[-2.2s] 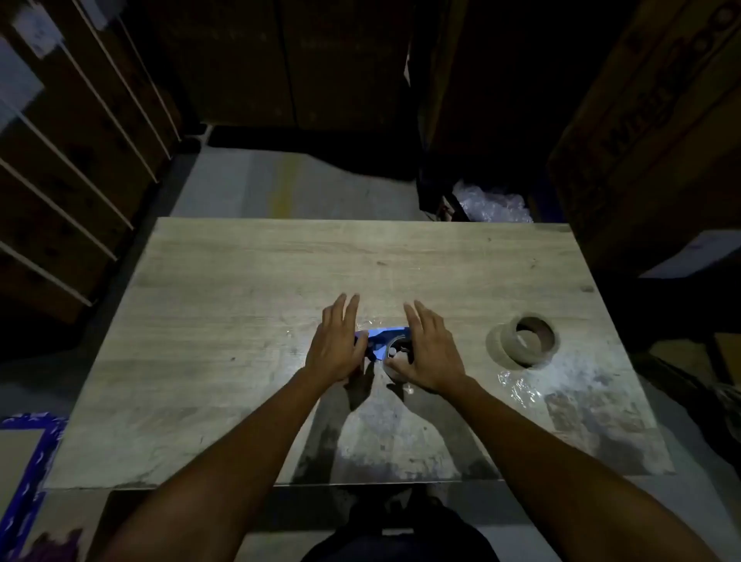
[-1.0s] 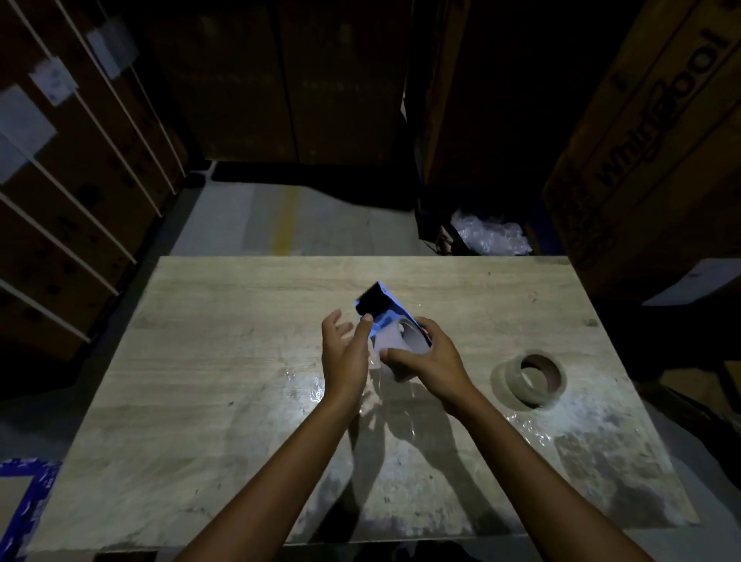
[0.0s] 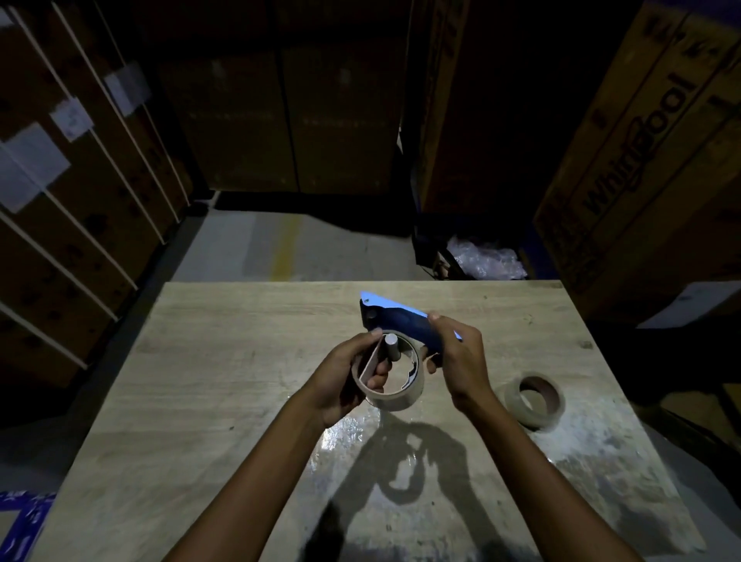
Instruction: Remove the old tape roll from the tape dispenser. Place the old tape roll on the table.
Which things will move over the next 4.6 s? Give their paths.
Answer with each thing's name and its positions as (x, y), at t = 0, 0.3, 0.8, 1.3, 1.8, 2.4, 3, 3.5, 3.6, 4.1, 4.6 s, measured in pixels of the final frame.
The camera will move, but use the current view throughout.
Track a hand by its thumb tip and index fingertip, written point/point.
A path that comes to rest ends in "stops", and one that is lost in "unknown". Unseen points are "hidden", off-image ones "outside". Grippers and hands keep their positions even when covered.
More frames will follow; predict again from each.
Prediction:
blue tape dispenser: (397, 330) (390, 330) (365, 317) (358, 321) (364, 324) (356, 327) (368, 326) (378, 328) (384, 329) (422, 324) (413, 337)
nearly empty tape roll: (390, 370) (387, 369) (379, 348) (377, 344) (386, 348) (397, 342) (445, 342) (466, 335) (470, 336) (503, 338) (491, 352)
left hand: (384, 331)/(399, 354) (376, 316)/(396, 345) (355, 311)/(386, 331) (350, 319)/(374, 318) (359, 323)/(390, 326) (356, 330)/(377, 328) (347, 321)/(371, 321) (356, 326)/(386, 323) (362, 326)/(393, 325) (406, 330)/(438, 329) (411, 342)/(413, 341)
right hand: (432, 312)/(413, 327) (426, 306)/(408, 311) (350, 378)/(382, 305) (361, 366)/(380, 301) (363, 368)/(390, 308) (376, 353)/(407, 299) (459, 324)/(426, 326) (460, 334)/(460, 303) (456, 342)/(468, 298) (477, 356)/(490, 301) (473, 348)/(475, 324)

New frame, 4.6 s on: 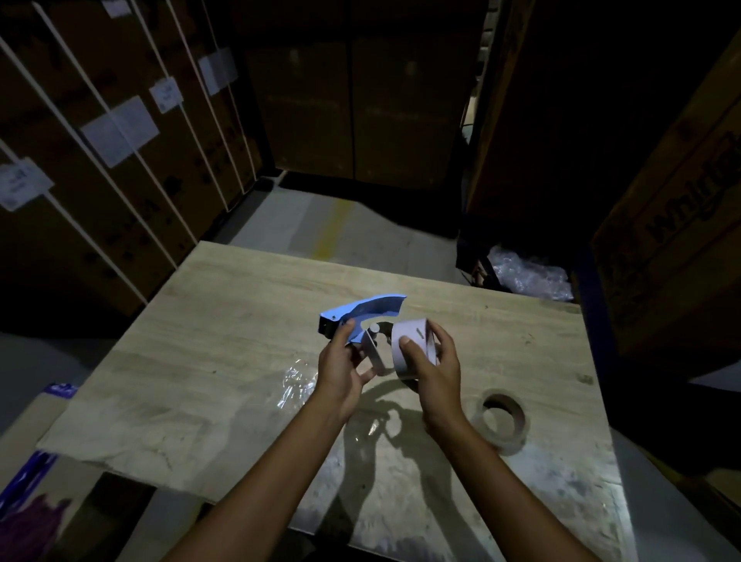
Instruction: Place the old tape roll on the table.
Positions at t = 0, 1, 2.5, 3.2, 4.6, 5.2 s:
blue tape dispenser: (365, 323) (344, 358) (345, 367) stops
nearly empty tape roll: (413, 348) (366, 370) (319, 311) (332, 304) (321, 281) (322, 297)
left hand: (356, 326)/(366, 327) (340, 360)/(342, 368) (317, 316)/(326, 305) (308, 291)/(313, 282) (299, 270)/(308, 277) (310, 297)/(330, 302)
right hand: (402, 342)/(422, 322) (349, 371)/(382, 356) (322, 310)/(346, 283) (309, 320)/(363, 275) (295, 305)/(358, 250) (291, 316)/(330, 269)

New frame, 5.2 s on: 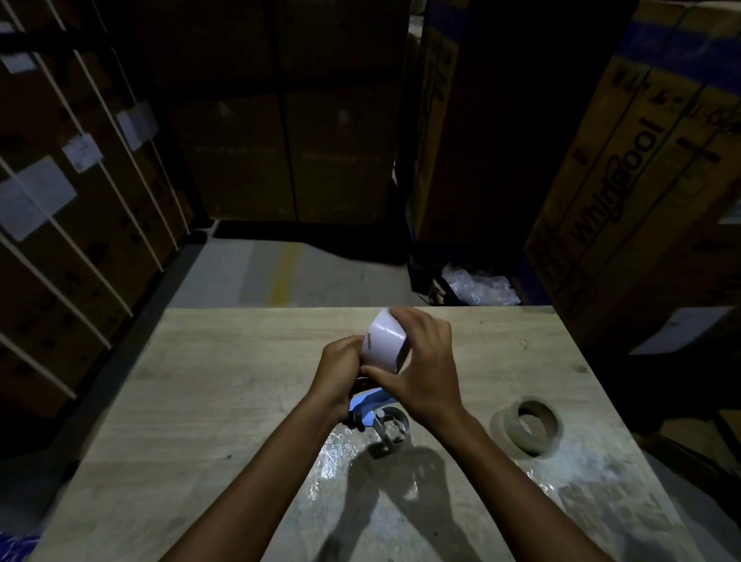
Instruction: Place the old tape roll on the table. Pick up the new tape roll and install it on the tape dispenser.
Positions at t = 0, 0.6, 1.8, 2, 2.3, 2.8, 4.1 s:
nearly empty tape roll: (387, 342) (427, 343) (536, 360) (533, 363) stops
full clear tape roll: (534, 425) (534, 425) (534, 425) (534, 425) (534, 425) (534, 425) (466, 330)
left hand: (366, 345)/(386, 346) (413, 322)/(424, 336) (514, 361)/(517, 352) (515, 368)/(528, 353) (515, 369)/(521, 355) (510, 386)/(513, 389) (439, 315)/(437, 310)
right hand: (362, 368)/(393, 312) (404, 362)/(445, 315) (539, 371)/(545, 349) (541, 375)/(545, 356) (540, 376)/(545, 356) (555, 395)/(559, 397) (492, 320)/(485, 305)

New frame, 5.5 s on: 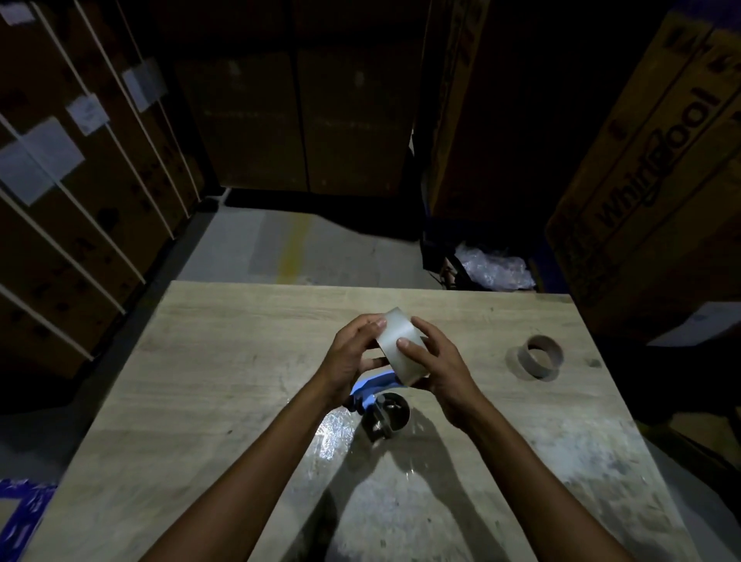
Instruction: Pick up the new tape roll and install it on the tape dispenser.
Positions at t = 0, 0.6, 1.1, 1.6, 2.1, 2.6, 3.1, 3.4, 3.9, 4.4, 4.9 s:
blue tape dispenser: (379, 400) (382, 398) (381, 400) (381, 367) (373, 359) (370, 346) (381, 336) (397, 333) (431, 324) (429, 321) (440, 307)
full clear tape roll: (403, 345) (410, 359) (402, 352) (421, 360) (425, 342) (418, 337) (427, 326) (443, 320) (485, 309) (513, 306) (510, 314)
left hand: (382, 321)/(393, 323) (362, 411)/(358, 374) (365, 412)/(359, 398) (374, 358)/(371, 348) (383, 350)/(385, 349) (361, 331)/(379, 339) (375, 322)/(384, 330) (394, 314)/(398, 329) (428, 316)/(439, 316) (434, 308)/(441, 309) (436, 307)/(432, 300)
right hand: (399, 344)/(408, 319) (406, 352)/(424, 348) (402, 345)/(403, 345) (424, 348)/(417, 354) (434, 333)/(416, 336) (424, 331)/(412, 330) (432, 317)/(416, 319) (447, 311)/(431, 314) (494, 304)/(480, 300) (529, 307)/(508, 286) (520, 301)/(492, 306)

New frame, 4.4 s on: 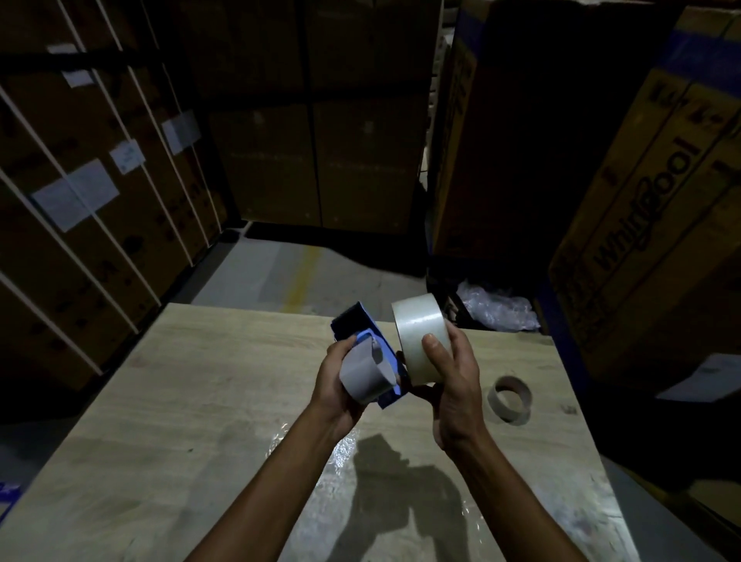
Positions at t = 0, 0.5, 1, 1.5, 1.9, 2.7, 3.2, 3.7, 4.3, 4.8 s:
blue tape dispenser: (366, 351) (375, 337) (375, 339) (379, 330) (368, 346) (364, 375) (360, 366) (370, 339) (374, 341) (376, 345)
full clear tape roll: (421, 338) (420, 346) (421, 356) (400, 369) (390, 359) (374, 360) (371, 364) (386, 385) (384, 391) (387, 395)
left hand: (363, 338)/(380, 340) (369, 337)/(364, 330) (370, 336)/(359, 316) (369, 320)/(372, 320) (372, 325)/(385, 333) (358, 333)/(376, 343) (345, 312)/(377, 335) (361, 321)/(376, 326) (363, 323)/(378, 330) (365, 329)/(379, 333)
right hand: (426, 339)/(428, 320) (425, 334)/(412, 338) (418, 342)/(409, 352) (396, 345)/(390, 362) (397, 336)/(384, 361) (389, 370)/(385, 352) (386, 350)/(387, 354) (388, 338)/(388, 341) (384, 346)/(375, 339) (386, 349)/(372, 344)

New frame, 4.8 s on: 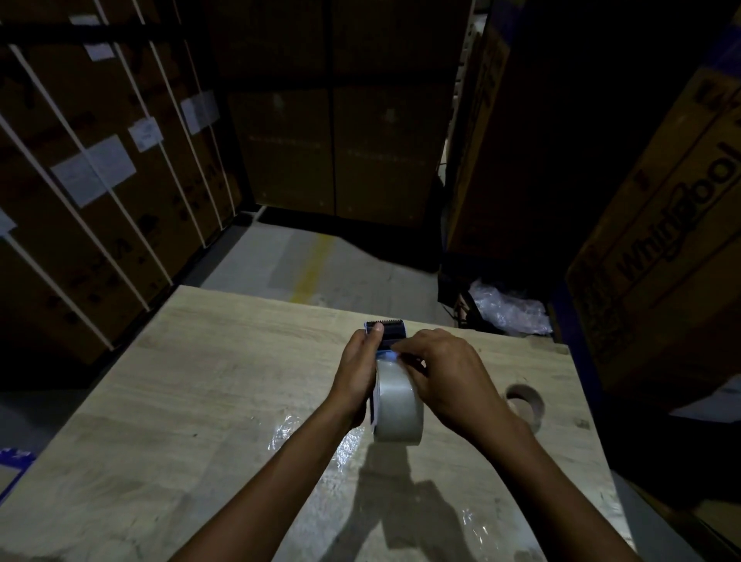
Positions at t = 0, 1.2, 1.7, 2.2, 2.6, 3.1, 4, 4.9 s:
blue tape dispenser: (388, 346) (350, 349) (334, 334) (339, 360) (330, 383) (326, 392) (327, 374) (325, 365)
full clear tape roll: (397, 401) (371, 384) (363, 364) (378, 349) (364, 376) (363, 412) (360, 390) (363, 377)
left hand: (378, 329)/(392, 334) (344, 325)/(343, 330) (322, 313)/(318, 318) (313, 318)/(332, 332) (334, 358)/(340, 362) (321, 385)/(318, 362) (329, 368)/(342, 381) (335, 360)/(349, 366)
right hand: (400, 355)/(386, 348) (351, 385)/(380, 356) (355, 366)/(382, 339) (388, 347)/(410, 320) (396, 372)/(390, 361) (350, 378)/(381, 394) (345, 386)/(401, 352) (355, 374)/(393, 338)

